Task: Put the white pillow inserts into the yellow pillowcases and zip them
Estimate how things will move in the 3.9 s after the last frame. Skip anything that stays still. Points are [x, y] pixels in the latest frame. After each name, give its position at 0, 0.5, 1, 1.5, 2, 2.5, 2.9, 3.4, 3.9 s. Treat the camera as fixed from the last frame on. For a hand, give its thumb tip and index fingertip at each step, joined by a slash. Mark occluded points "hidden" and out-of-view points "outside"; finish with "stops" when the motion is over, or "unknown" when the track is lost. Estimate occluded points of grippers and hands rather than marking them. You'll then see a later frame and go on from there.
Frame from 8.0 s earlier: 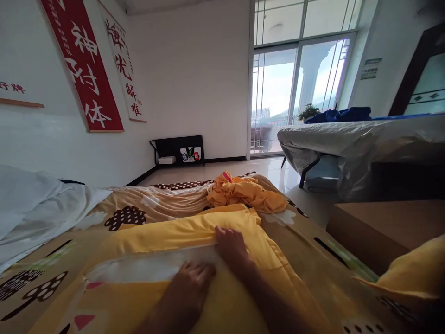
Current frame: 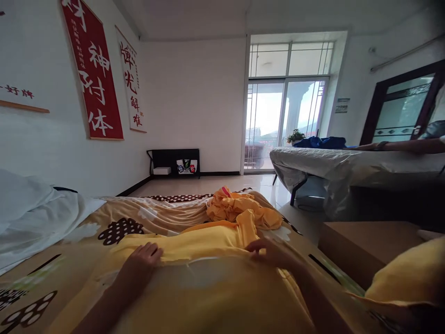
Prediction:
yellow pillowcase: [198, 278] [202, 269] [216, 264] [221, 262] [226, 265] [226, 269] [226, 271] [226, 269] [224, 267]
left hand: [151, 256]/[161, 257] [129, 300]/[144, 300] [220, 202]/[217, 204] [208, 206]/[208, 207] [257, 191]/[247, 200] [259, 192]/[252, 200] [258, 196]/[254, 200] [259, 197]/[254, 204] [253, 203]/[248, 209]
right hand: [245, 251]/[246, 255] [242, 214]/[246, 221] [264, 201]/[266, 215] [266, 198]/[268, 213] [273, 192]/[273, 208] [287, 208]/[283, 208] [267, 204]/[264, 208] [268, 204]/[261, 204] [264, 202]/[272, 216]

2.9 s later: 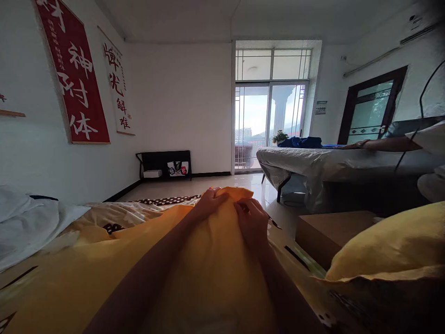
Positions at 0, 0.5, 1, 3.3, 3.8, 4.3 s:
yellow pillowcase: [198, 264] [199, 262] [196, 261] [166, 267] [165, 261] [164, 269]
left hand: [229, 194]/[227, 198] [230, 195]/[227, 202] [224, 201]/[222, 207] unknown
right hand: [237, 201]/[236, 205] [237, 201]/[233, 202] [235, 200]/[242, 212] [233, 211]/[233, 215] [234, 206]/[240, 221] [211, 202]/[215, 200]

